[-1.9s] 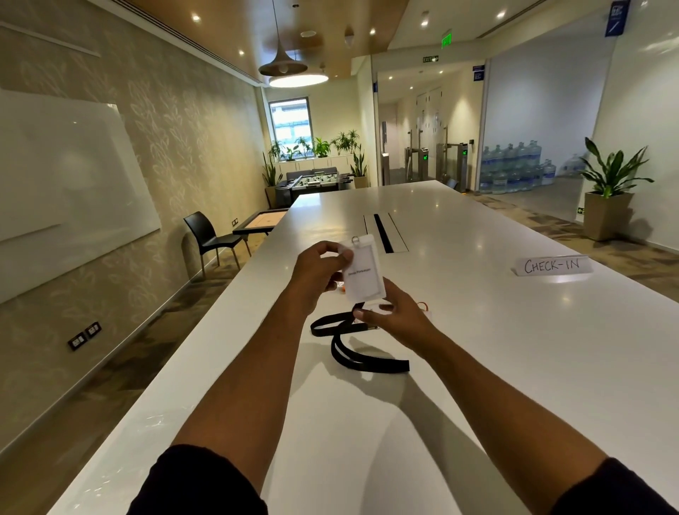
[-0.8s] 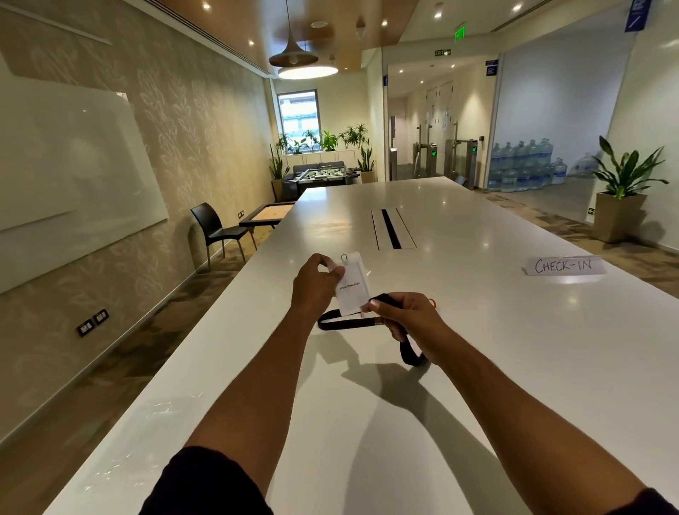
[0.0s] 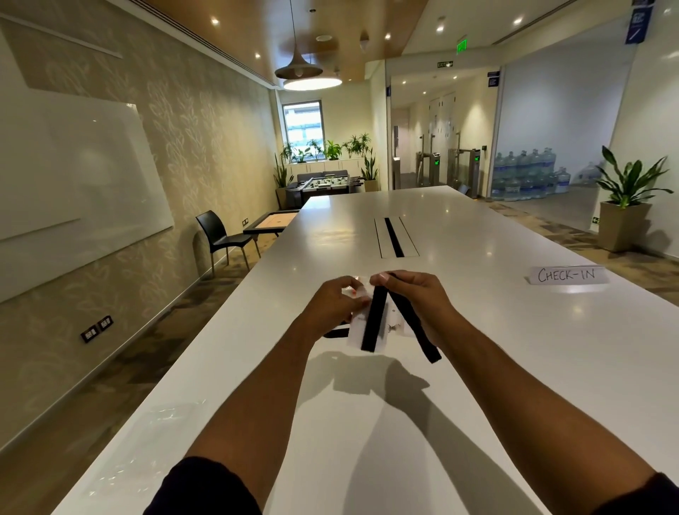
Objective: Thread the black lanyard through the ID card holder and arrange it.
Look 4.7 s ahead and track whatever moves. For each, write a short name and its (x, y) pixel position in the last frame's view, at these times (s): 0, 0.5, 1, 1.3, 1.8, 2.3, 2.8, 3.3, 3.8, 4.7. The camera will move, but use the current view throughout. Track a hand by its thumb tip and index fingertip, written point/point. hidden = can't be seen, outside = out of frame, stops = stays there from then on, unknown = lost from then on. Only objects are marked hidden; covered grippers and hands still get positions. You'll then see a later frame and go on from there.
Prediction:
ID card holder with black lanyard: (369, 322) (367, 344) (373, 344) (380, 334) (378, 338) (370, 289) (360, 287) (356, 303) (371, 325) (357, 358)
left hand: (370, 300)/(365, 295) (374, 322)/(377, 313) (377, 323)/(380, 315) (382, 314)/(386, 309) (386, 318)/(389, 312) (356, 271)/(349, 269) (341, 271)/(336, 271) (347, 288)/(339, 289) (365, 303)/(358, 299) (314, 348)/(300, 347)
right hand: (383, 277)/(376, 279) (419, 292)/(415, 299) (422, 295)/(423, 307) (413, 288)/(382, 310) (407, 282)/(391, 319) (380, 321)/(369, 332) (375, 325)/(365, 331) (374, 321)/(368, 315) (378, 318)/(374, 303) (367, 345)/(371, 343)

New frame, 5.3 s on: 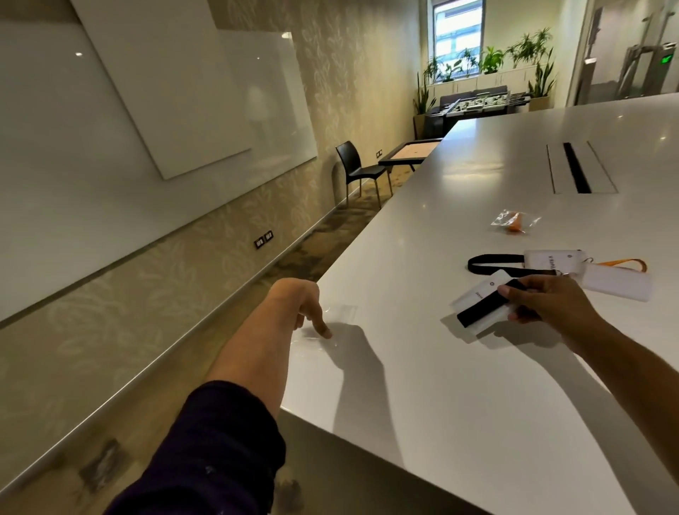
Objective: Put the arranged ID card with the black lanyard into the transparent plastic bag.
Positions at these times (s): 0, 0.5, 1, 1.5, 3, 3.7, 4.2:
ID card holder with black lanyard: (487, 304) (489, 305) (497, 307) (510, 301) (578, 295) (552, 298) (554, 258)
transparent plastic bag: (324, 327) (334, 328) (328, 329) (420, 277) (568, 306) (568, 305) (562, 260)
left hand: (330, 340)/(306, 323) (328, 352)/(317, 329) (312, 312)/(310, 317) (387, 271)/(393, 275) (559, 280)/(553, 285) (573, 291)/(571, 294) (564, 275)/(540, 259)
right hand: (501, 291)/(503, 289) (502, 293)/(504, 292) (513, 295)/(514, 292) (531, 288)/(531, 287) (569, 286)/(574, 292) (570, 303)/(562, 303) (578, 274)/(578, 273)

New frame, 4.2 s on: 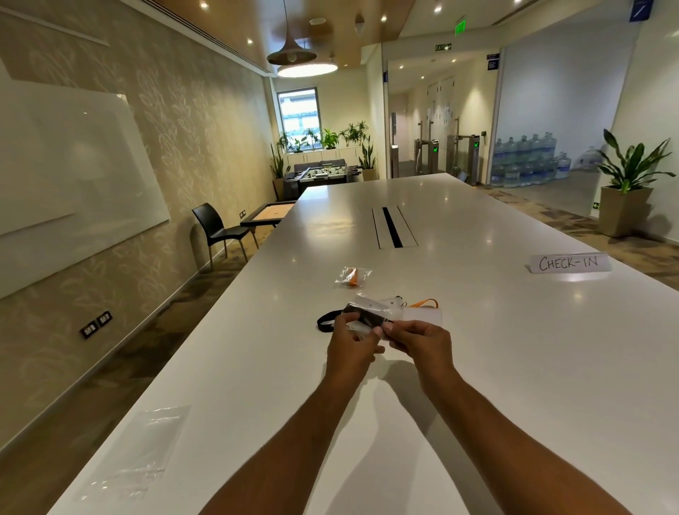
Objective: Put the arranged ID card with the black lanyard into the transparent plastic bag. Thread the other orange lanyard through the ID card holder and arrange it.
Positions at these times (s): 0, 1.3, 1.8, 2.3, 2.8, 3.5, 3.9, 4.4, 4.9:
ID card holder with black lanyard: (366, 317) (384, 277) (385, 276) (381, 274) stops
transparent plastic bag: (371, 319) (381, 277) stops
ID card holder with orange lanyard: (393, 306) (393, 306) (393, 306) (393, 306) (393, 306) (385, 311) (387, 319) (373, 292) (378, 265)
left hand: (379, 328)/(362, 317) (361, 292)/(360, 280) (366, 294)/(361, 282) (361, 294)/(352, 287) (354, 292)/(345, 290) (368, 321)/(367, 310) (374, 321)/(373, 312) (355, 301)/(358, 296) (359, 282)/(361, 279)
right hand: (388, 326)/(388, 325) (393, 282)/(392, 276) (399, 288)/(397, 287) (393, 284)/(388, 277) (385, 287)/(377, 278) (409, 314)/(407, 295) (416, 331)/(413, 312) (411, 325)/(413, 308) (387, 280)/(390, 259)

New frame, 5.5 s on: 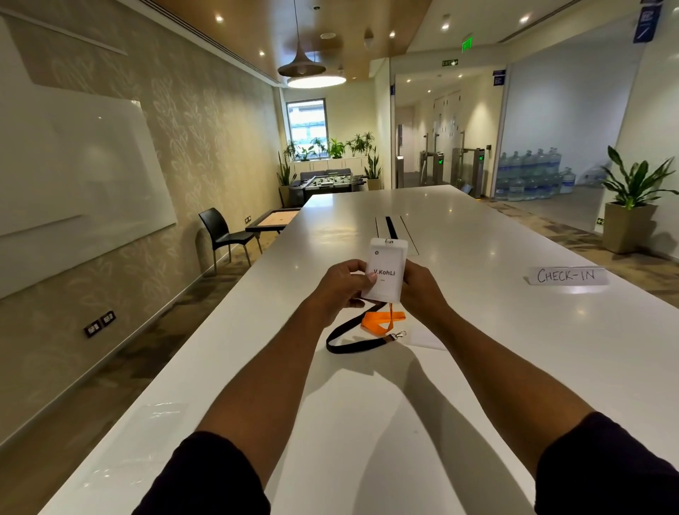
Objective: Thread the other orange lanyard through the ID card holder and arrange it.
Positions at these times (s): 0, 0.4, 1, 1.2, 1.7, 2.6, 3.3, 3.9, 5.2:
ID card holder with orange lanyard: (385, 272) (361, 237) (359, 220) (357, 221) (345, 224) (358, 281) (376, 345) (370, 353) (373, 303)
left hand: (375, 276)/(374, 275) (352, 245)/(351, 239) (347, 231)/(350, 226) (345, 231)/(345, 230) (336, 227)/(333, 230) (347, 289)/(344, 286) (362, 348)/(365, 342) (349, 351)/(355, 345) (362, 303)/(360, 298)
right hand: (388, 273)/(386, 268) (383, 287)/(379, 290) (375, 284)/(371, 283) (372, 294)/(366, 293) (360, 304)/(350, 304) (384, 236)/(375, 238) (415, 250)/(405, 245) (406, 294)/(429, 295) (380, 313)/(372, 313)

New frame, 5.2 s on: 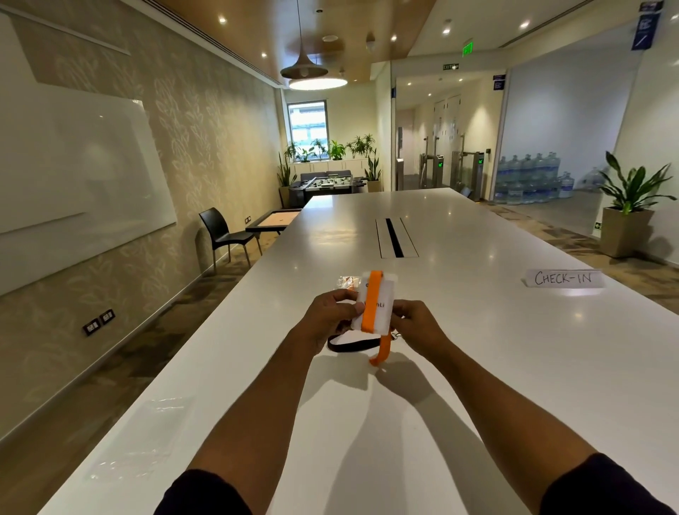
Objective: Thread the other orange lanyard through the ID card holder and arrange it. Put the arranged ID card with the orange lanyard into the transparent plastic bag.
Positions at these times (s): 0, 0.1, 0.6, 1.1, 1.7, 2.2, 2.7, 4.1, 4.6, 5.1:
ID card holder with orange lanyard: (375, 303) (373, 288) (368, 275) (370, 288) (380, 308) (383, 310) (385, 315) (347, 331) (328, 356) (326, 359)
transparent plastic bag: (142, 439) (142, 439) (142, 439) (142, 439) (142, 439) (142, 439) (142, 439) (142, 439) (179, 420) (165, 434)
left hand: (364, 302)/(362, 297) (364, 293)/(359, 287) (359, 277)/(351, 274) (363, 289)/(356, 289) (373, 309)/(368, 304) (376, 312)/(369, 309) (375, 315)/(373, 310) (307, 331)/(303, 344) (204, 420)/(175, 399) (167, 428)/(164, 422)
right hand: (381, 312)/(374, 312) (377, 315)/(371, 315) (369, 313)/(366, 318) (377, 284)/(373, 294) (377, 292)/(381, 285) (389, 284)/(388, 277) (381, 282)/(387, 276) (358, 320)/(365, 324) (336, 344)/(345, 348) (336, 344)/(343, 347)

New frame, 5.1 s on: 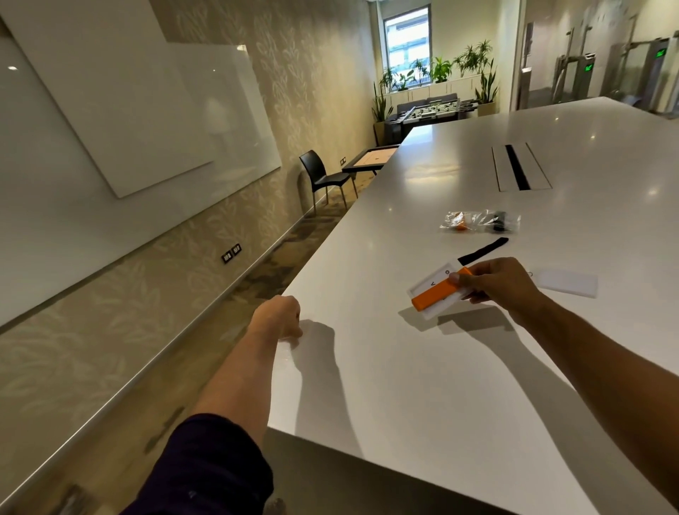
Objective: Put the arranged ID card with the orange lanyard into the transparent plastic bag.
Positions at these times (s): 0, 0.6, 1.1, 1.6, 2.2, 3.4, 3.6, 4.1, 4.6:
ID card holder with orange lanyard: (439, 291) (439, 289) (445, 290) (455, 287) (502, 282) (493, 285) (491, 286) (486, 292) (488, 292)
transparent plastic bag: (295, 338) (291, 337) (290, 326) (361, 305) (452, 310) (490, 308) (487, 308) (474, 307) (478, 301)
left hand: (295, 334)/(292, 330) (299, 330)/(282, 307) (286, 308)/(289, 309) (360, 286)/(344, 284) (441, 310)/(413, 283) (457, 305)/(458, 312) (456, 294)/(456, 301) (447, 293)/(446, 300) (450, 279)/(446, 288)
right hand: (451, 276)/(459, 281) (452, 275)/(459, 279) (458, 278)/(467, 281) (467, 275)/(475, 280) (521, 270)/(530, 278) (510, 285)/(518, 289) (508, 284)/(516, 286) stops

